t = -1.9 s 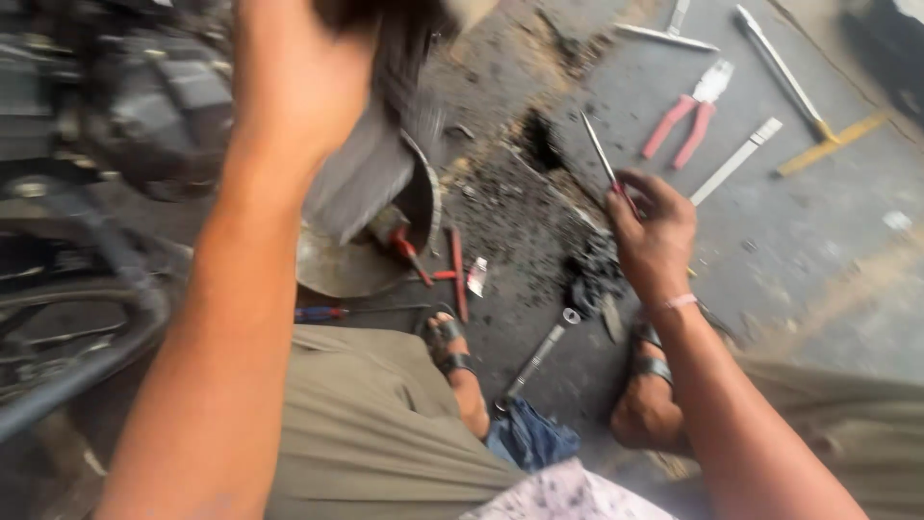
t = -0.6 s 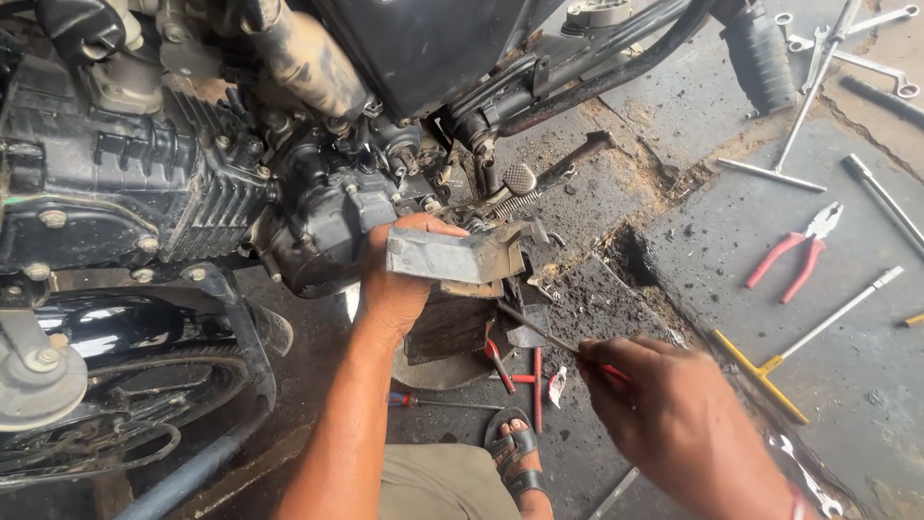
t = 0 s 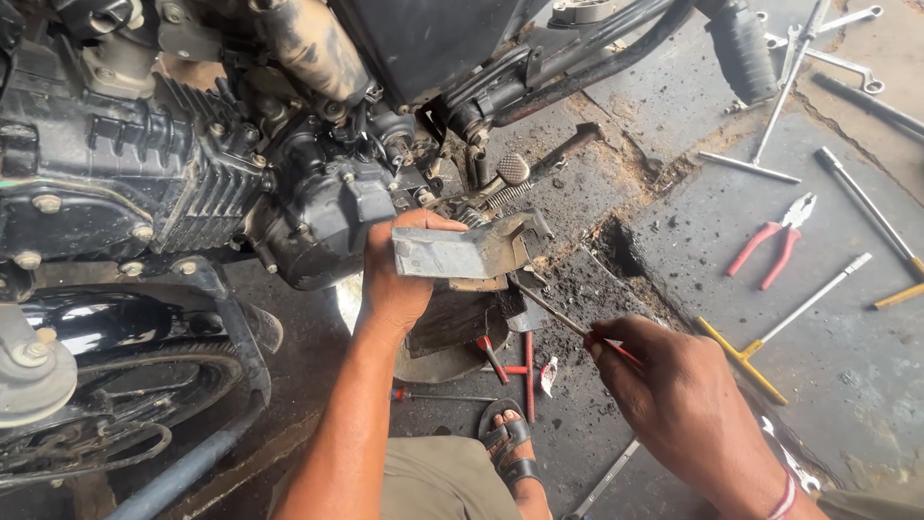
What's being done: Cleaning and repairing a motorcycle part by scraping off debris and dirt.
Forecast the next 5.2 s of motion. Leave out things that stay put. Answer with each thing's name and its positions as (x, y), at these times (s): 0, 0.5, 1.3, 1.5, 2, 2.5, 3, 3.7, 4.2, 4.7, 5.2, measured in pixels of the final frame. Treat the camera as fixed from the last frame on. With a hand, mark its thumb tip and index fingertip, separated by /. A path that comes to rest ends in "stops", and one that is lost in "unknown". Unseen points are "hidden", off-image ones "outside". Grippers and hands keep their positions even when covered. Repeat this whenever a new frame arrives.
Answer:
grey motorcycle sprocket cover: (462, 285) (459, 281) (440, 278) (441, 274) (520, 258) (736, 246) (637, 212) (453, 255) (448, 257) (450, 260) (449, 252)
red-handled screwdriver: (577, 328) (565, 306) (537, 303) (537, 305) (610, 307) (636, 295) (664, 282) (605, 298) (563, 264) (571, 262) (561, 247)
left hand: (452, 235)/(466, 231) (451, 243)/(455, 229) (436, 242)/(414, 212) (433, 241)/(421, 214) (510, 230)/(509, 208) (727, 218)/(757, 173) (579, 200)/(619, 153) (420, 209)/(435, 192) (427, 216)/(437, 198) stops
right hand: (598, 354)/(596, 337) (580, 327)/(574, 312) (556, 337)/(540, 316) (561, 333)/(539, 309) (619, 338)/(618, 312) (734, 275)/(748, 253) (674, 295)/(675, 271) (625, 335)/(626, 298) (579, 302)/(576, 271) (587, 290)/(577, 261) (578, 272)/(572, 256)

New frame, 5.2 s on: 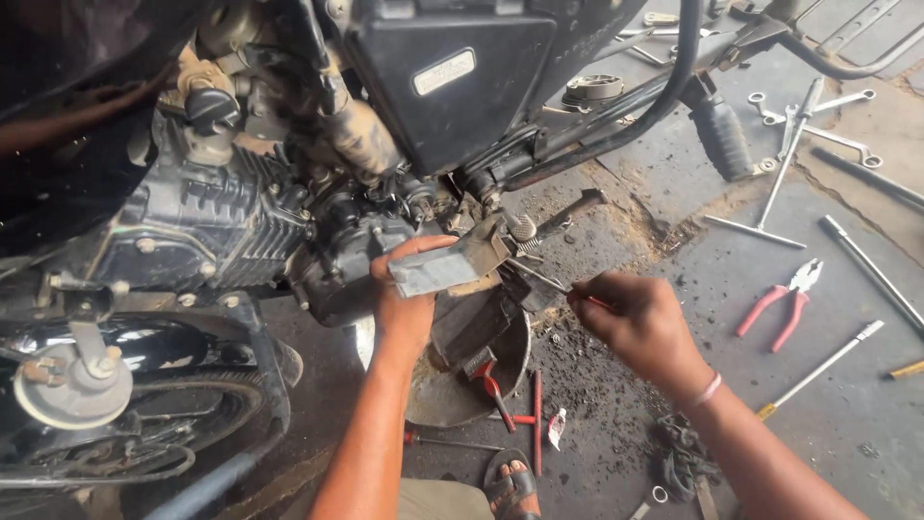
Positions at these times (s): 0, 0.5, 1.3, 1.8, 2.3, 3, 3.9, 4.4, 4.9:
grey motorcycle sprocket cover: (465, 292) (472, 292) (465, 317) (465, 319) (466, 315) (470, 317) (462, 322) (468, 317) (470, 313)
red-handled screwdriver: (563, 289) (572, 286) (606, 340) (616, 346) (604, 357) (606, 379) (599, 374) (596, 366) (585, 348)
left hand: (447, 261)/(455, 242) (447, 264)/(456, 242) (455, 276)/(437, 261) (458, 276)/(450, 260) (459, 276)/(450, 257) (455, 276)/(444, 261) (458, 278)/(448, 257) (458, 276)/(448, 257) (459, 270)/(448, 252)
right hand: (579, 312)/(573, 297) (585, 289)/(582, 288) (625, 367)/(619, 344) (625, 368)/(619, 347) (622, 387)/(617, 366) (624, 404)/(620, 385) (620, 401)/(627, 396) (611, 395)/(625, 398) (601, 389)/(588, 352)

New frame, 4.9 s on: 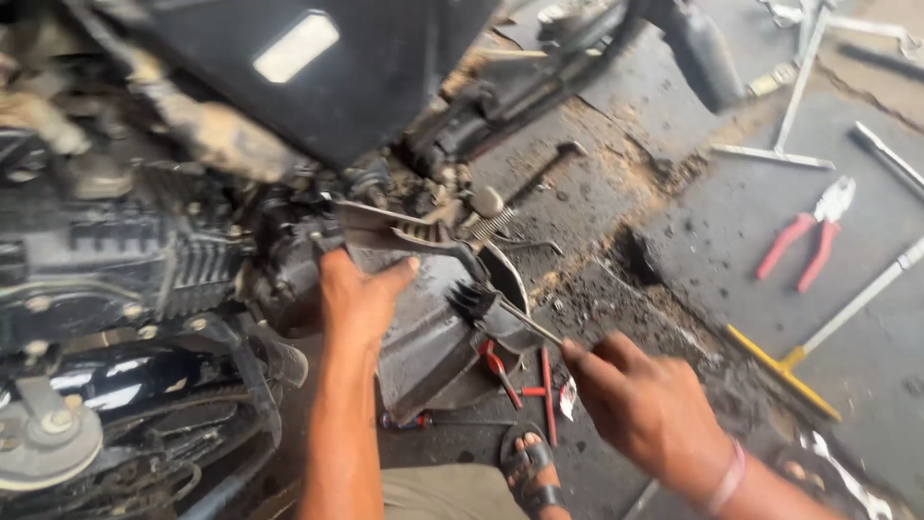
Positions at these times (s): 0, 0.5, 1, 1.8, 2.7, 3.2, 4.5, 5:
red-handled screwdriver: (554, 339) (545, 347) (559, 312) (541, 311) (544, 309) (539, 311) (535, 330) (526, 333)
right hand: (575, 383)/(557, 344) (565, 375)/(561, 356) (601, 340)/(578, 310) (566, 334)/(551, 312) (562, 328)/(553, 311) (565, 332)/(551, 311) (559, 355)/(543, 333) (548, 363)/(527, 342)

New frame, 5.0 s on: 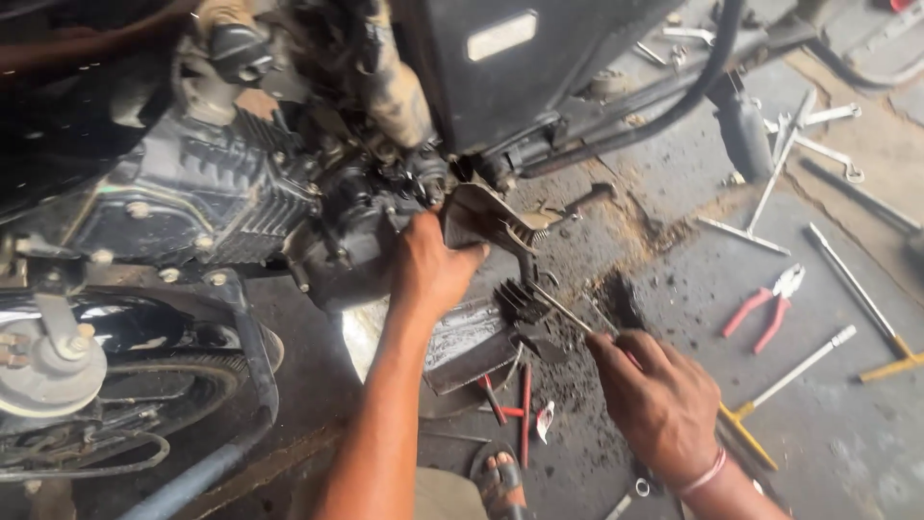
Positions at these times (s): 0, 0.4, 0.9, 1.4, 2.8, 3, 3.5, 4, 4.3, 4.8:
grey motorcycle sprocket cover: (481, 289) (479, 281) (481, 277) (484, 279) (499, 305) (503, 301) (498, 301) (478, 283) stops
red-handled screwdriver: (580, 322) (576, 312) (565, 299) (566, 299) (604, 329) (596, 311) (604, 333) (631, 319) (624, 335) (602, 361)
left hand: (480, 241)/(456, 224) (483, 245)/(470, 226) (477, 238)/(452, 223) (479, 234)/(467, 211) (519, 271)/(491, 254) (525, 271)/(491, 256) (512, 264)/(486, 253) (477, 237)/(434, 198) (482, 234)/(438, 188) (472, 239)/(437, 192)
right hand: (596, 353)/(583, 330) (593, 356)/(588, 333) (580, 343)/(579, 323) (580, 334)/(581, 313) (614, 340)/(605, 322) (612, 334)/(603, 316) (615, 331)/(607, 317) (648, 348)/(642, 322) (650, 356)/(647, 333) (630, 398)/(624, 377)

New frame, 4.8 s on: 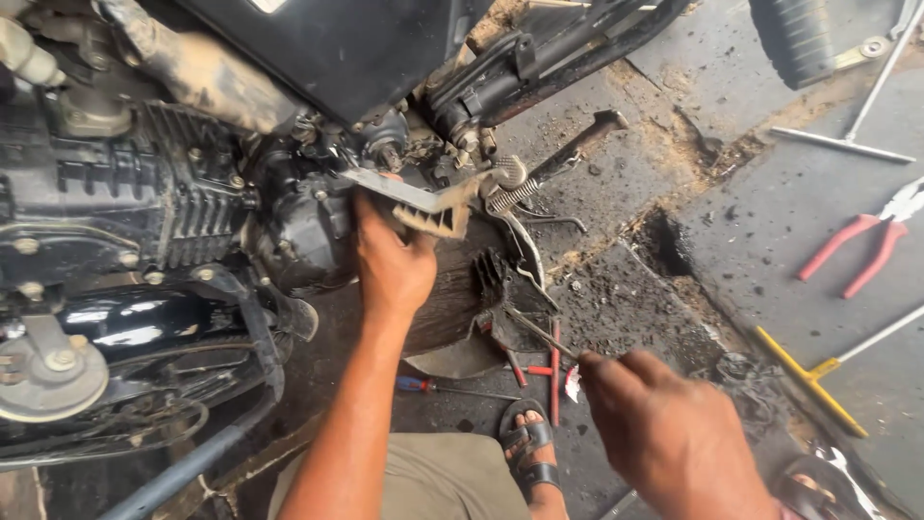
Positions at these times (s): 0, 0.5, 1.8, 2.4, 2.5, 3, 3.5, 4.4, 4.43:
red-handled screwdriver: (566, 351) (574, 326) (586, 306) (554, 310) (549, 300) (551, 291) (572, 273) (574, 281) (582, 285)
left hand: (430, 219)/(377, 175) (436, 212)/(371, 173) (443, 212)/(373, 175) (441, 212)/(383, 171) (440, 209)/(381, 170) stops
right hand: (596, 394)/(589, 369) (596, 364)/(596, 353) (598, 324)/(592, 300) (594, 358)/(575, 315) (590, 359)/(565, 306) (591, 336)/(562, 294) (637, 315)/(590, 265) (598, 310)/(585, 276) (602, 313)/(588, 278)

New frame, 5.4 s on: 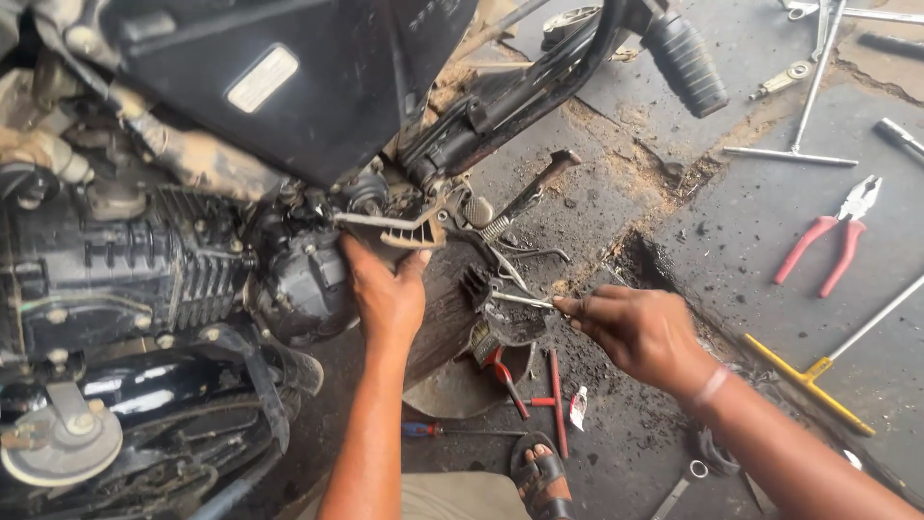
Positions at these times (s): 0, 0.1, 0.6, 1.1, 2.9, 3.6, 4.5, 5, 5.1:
grey motorcycle sprocket cover: (433, 292) (434, 291) (433, 289) (439, 284) hidden (431, 335) (406, 337) (433, 296) (427, 298)
red-handled screwdriver: (543, 303) (542, 303) (542, 301) (540, 297) (911, 307) (876, 274) (806, 292) (597, 352) (567, 347)
right hand: (573, 327)/(561, 318) (578, 325)/(551, 304) (568, 332)/(545, 301) (569, 330)/(552, 298) outside (919, 302)/(910, 284) (847, 326)/(837, 297) (630, 395)/(618, 356) (589, 384)/(578, 352)

